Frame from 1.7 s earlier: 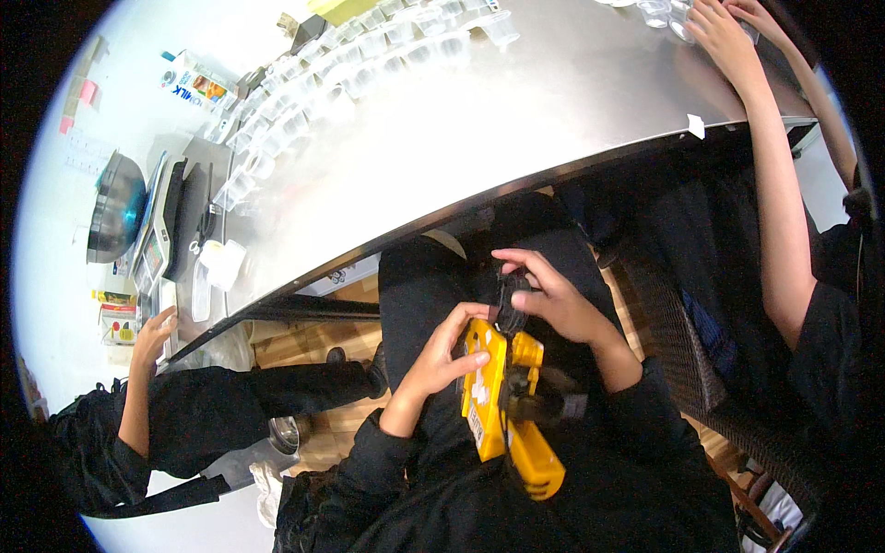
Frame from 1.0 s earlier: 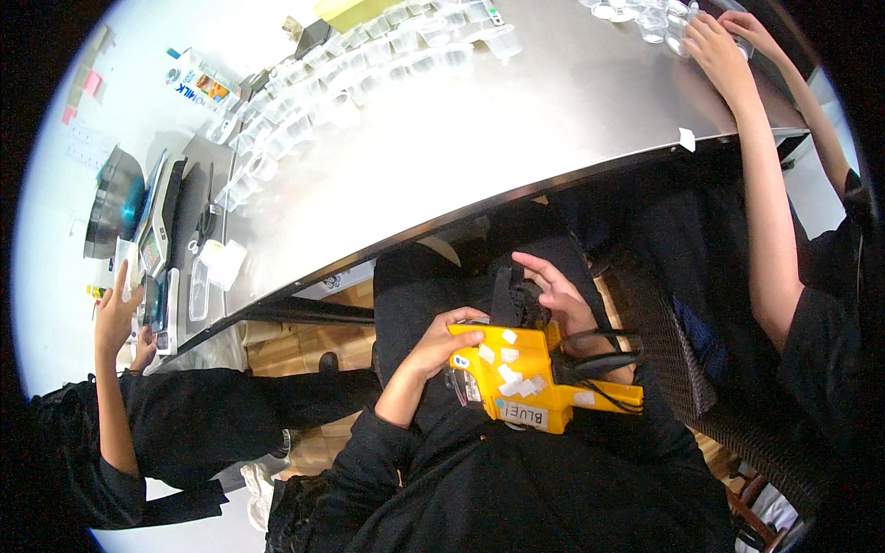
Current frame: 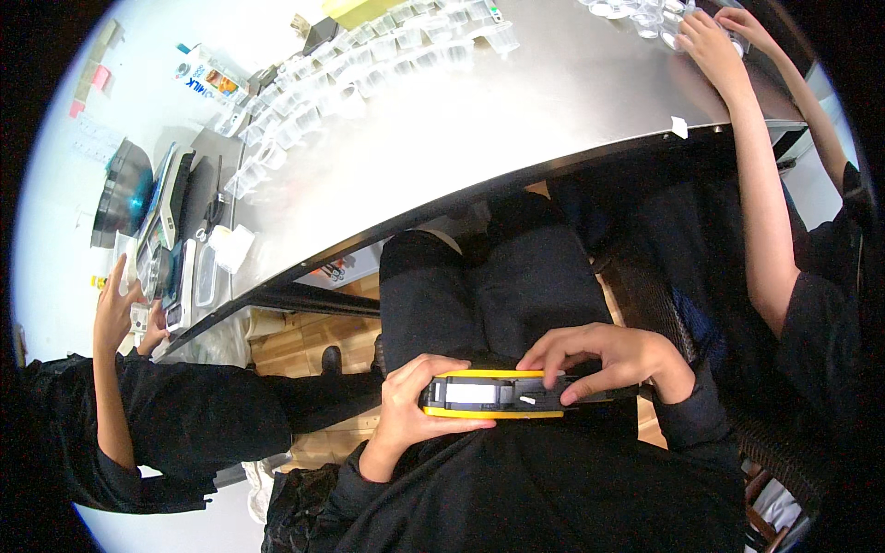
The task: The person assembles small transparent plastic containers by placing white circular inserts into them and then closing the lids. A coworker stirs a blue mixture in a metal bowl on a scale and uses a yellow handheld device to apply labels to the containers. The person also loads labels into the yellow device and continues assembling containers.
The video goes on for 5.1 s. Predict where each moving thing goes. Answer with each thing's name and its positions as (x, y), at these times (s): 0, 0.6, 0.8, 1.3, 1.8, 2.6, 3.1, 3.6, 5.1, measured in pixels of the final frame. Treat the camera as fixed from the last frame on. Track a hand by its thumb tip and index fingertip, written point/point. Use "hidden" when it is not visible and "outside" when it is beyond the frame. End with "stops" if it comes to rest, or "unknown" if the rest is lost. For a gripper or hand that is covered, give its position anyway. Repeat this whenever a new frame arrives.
yellow label gun: (503, 394) (496, 374) (489, 372) (486, 371) (492, 371) (481, 359) (473, 364) (486, 356) (490, 354)
left hand: (489, 420)/(462, 369) (470, 384)/(449, 335) (465, 380)/(447, 332) (469, 382)/(450, 335) (479, 380)/(458, 341) (433, 407)/(445, 400) (462, 383)/(446, 344) (462, 364)/(461, 313) (473, 336)/(482, 284)
right hand: (564, 408)/(537, 386) (532, 376)/(487, 337) (551, 388)/(504, 357) (516, 402)/(518, 355) (501, 393)/(530, 363) (514, 427)/(486, 386) (479, 371)/(457, 342) (480, 335)/(468, 320) (489, 326)/(491, 288)

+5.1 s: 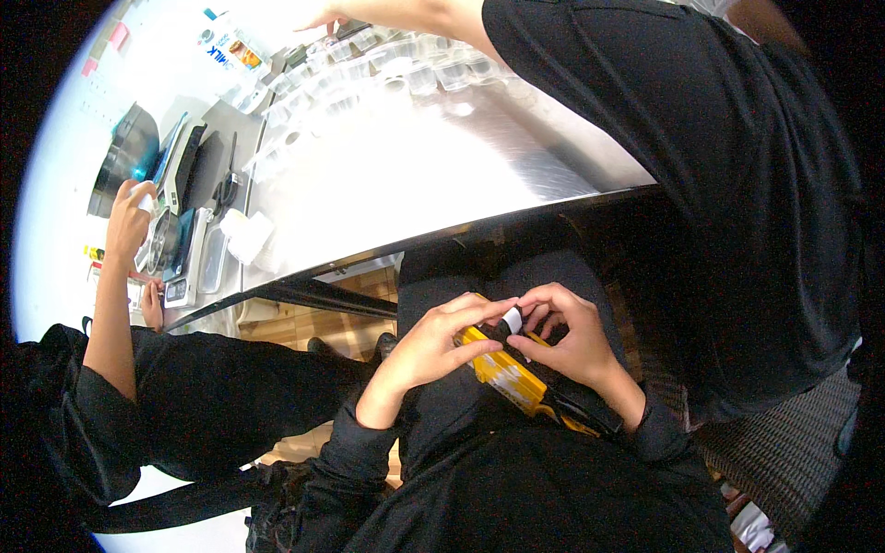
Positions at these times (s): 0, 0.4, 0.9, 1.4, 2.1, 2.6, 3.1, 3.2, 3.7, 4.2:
left hand: (499, 352)/(513, 301) (507, 341)/(493, 283) (509, 381)/(487, 324) (520, 392)/(502, 334) (475, 335)/(462, 300) (470, 334)/(466, 304) (477, 346)/(472, 319) (479, 348)/(475, 324) (498, 365)/(480, 327) (497, 360)/(481, 328)
right hand: (514, 343)/(521, 306) (525, 338)/(535, 296) (536, 379)/(544, 346) (556, 384)/(547, 362) (508, 337)/(497, 314) (514, 343)/(505, 325) (505, 358)/(497, 337) (501, 357)/(496, 341) (516, 365)/(513, 351) (515, 340)/(501, 327)

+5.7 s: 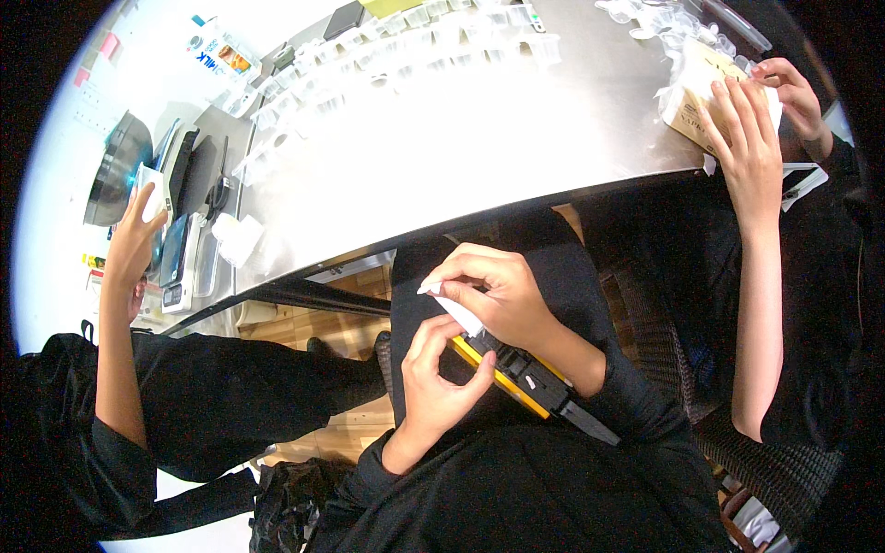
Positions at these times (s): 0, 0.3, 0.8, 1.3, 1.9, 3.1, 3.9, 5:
yellow label gun: (516, 372) (516, 374) (506, 369) (496, 375) (494, 375) (531, 334) (537, 343) (494, 350)
left hand: (489, 356)/(466, 329) (488, 355)/(465, 330) (459, 343)/(457, 328) (444, 360)/(443, 345) (493, 435)/(492, 422) (505, 375)/(482, 366) (516, 401)/(487, 394) (361, 315)/(367, 311)
right hand: (440, 287)/(428, 284) (436, 286)/(424, 285) (490, 309)/(489, 278) (478, 328)/(475, 352) (487, 329)/(486, 330) (560, 297)/(539, 256) (573, 317)/(549, 263) (541, 427)/(610, 361)

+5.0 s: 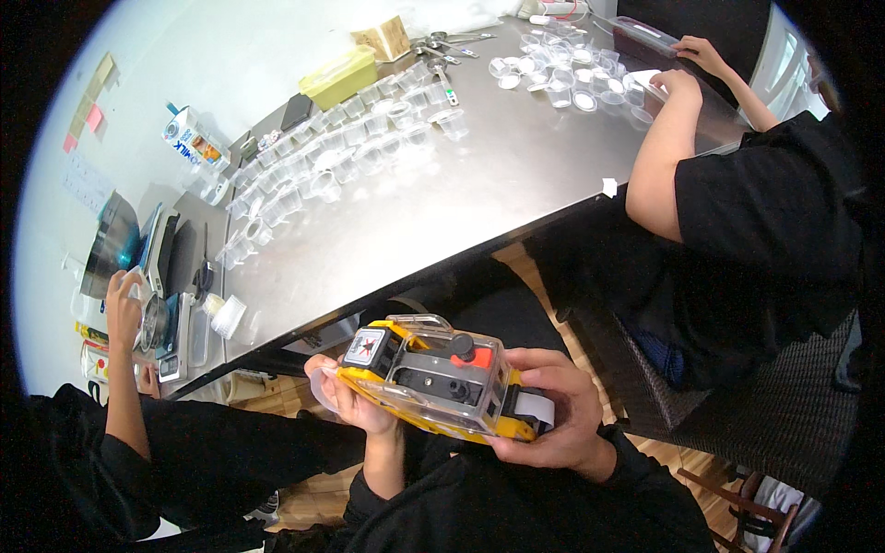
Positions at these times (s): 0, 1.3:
yellow label gun: (436, 383) (492, 354)
left hand: (331, 371)/(336, 367) (436, 371)/(429, 335)
right hand: (483, 440)/(517, 372) (531, 353)/(527, 312)

